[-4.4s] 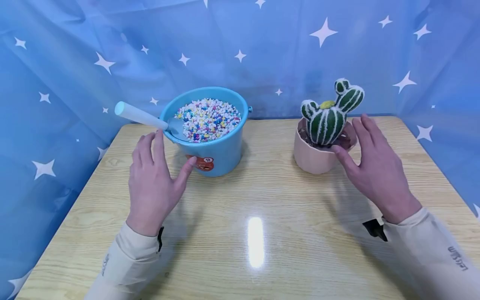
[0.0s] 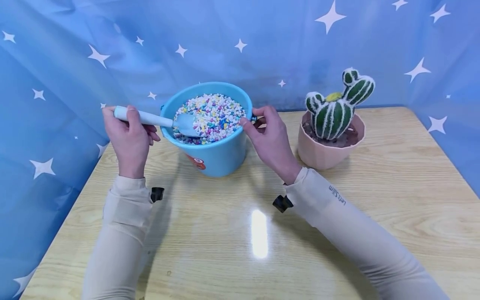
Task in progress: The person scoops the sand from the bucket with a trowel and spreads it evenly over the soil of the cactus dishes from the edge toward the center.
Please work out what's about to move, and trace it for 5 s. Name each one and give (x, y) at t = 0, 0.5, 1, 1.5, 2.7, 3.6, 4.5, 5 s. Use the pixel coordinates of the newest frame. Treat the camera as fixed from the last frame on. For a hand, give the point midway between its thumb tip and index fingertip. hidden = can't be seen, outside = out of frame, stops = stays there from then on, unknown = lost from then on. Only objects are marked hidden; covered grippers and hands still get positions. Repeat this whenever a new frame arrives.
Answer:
light blue plastic trowel: (161, 122) (160, 121) (161, 121) (160, 120) (161, 120) (162, 117) (188, 114) (212, 114)
left hand: (136, 107) (134, 108) (135, 107) (135, 106) (133, 108) (133, 110) (158, 107) (179, 104)
right hand: (252, 117) (252, 117) (270, 109) unknown

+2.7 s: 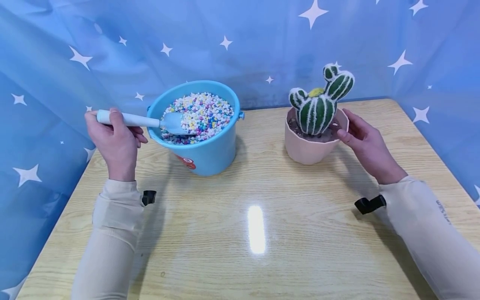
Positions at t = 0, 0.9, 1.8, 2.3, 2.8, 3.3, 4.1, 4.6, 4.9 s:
light blue plastic trowel: (147, 122) (149, 118) (174, 114) (197, 113) (218, 110) (233, 106) (247, 106) (250, 106) (253, 106)
left hand: (118, 110) (118, 112) (142, 108) (164, 105) (186, 99) (204, 90) (221, 87) (226, 86) (231, 86)
right hand: (347, 120) (346, 122) (346, 126) (343, 129) stops

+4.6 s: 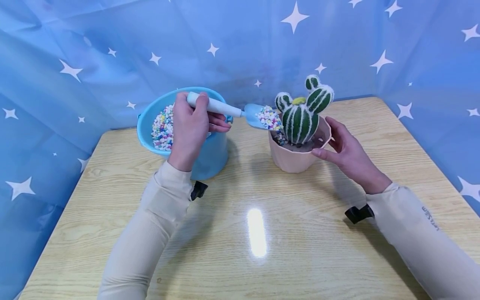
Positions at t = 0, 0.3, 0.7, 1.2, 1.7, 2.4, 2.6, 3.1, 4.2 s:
light blue plastic trowel: (235, 112) (237, 112) (239, 112) (240, 112) (239, 113) (242, 115) (241, 115) (242, 117) (248, 116)
left hand: (211, 94) (215, 93) (216, 93) (217, 92) (218, 93) (220, 94) (221, 94) (222, 95) (228, 92)

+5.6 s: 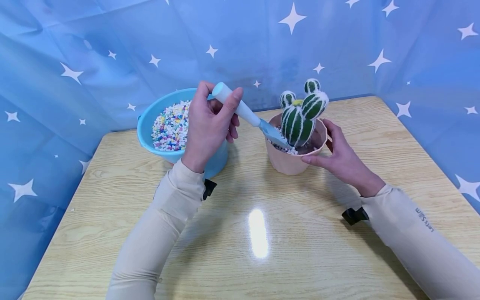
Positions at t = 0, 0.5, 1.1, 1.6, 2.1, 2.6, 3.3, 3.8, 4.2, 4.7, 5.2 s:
light blue plastic trowel: (253, 119) (241, 114) (154, 94) (122, 111) (128, 118) (143, 117) (144, 126) (143, 125) (144, 123) (154, 112) (177, 110)
left hand: (238, 95) (219, 91) (113, 77) (78, 95) (96, 100) (118, 100) (115, 118) (112, 121) (118, 123) (125, 111) (148, 107)

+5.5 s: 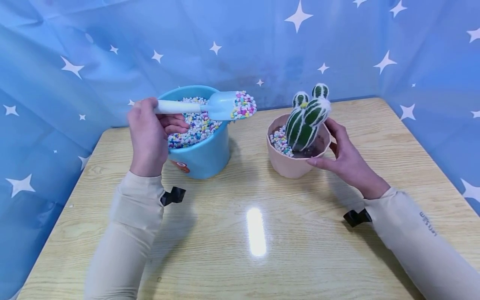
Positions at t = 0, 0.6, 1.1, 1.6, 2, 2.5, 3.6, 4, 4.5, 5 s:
light blue plastic trowel: (198, 107) (225, 109) (231, 112) (233, 114) (234, 114) (237, 117) (244, 119) (246, 120) (248, 120) (252, 121)
left hand: (167, 100) (192, 93) (201, 94) (204, 95) (206, 94) (211, 95) (221, 94) (223, 94) (226, 93) (230, 93)

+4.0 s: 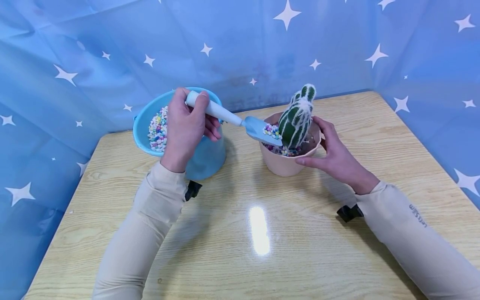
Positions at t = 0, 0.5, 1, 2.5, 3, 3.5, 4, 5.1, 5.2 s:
light blue plastic trowel: (235, 120) (237, 120) (241, 120) (240, 124) (243, 124) (232, 121) (132, 103) (139, 129) (139, 129)
left hand: (211, 95) (214, 94) (217, 94) (219, 95) (223, 97) (203, 93) (89, 88) (108, 115) (109, 117)

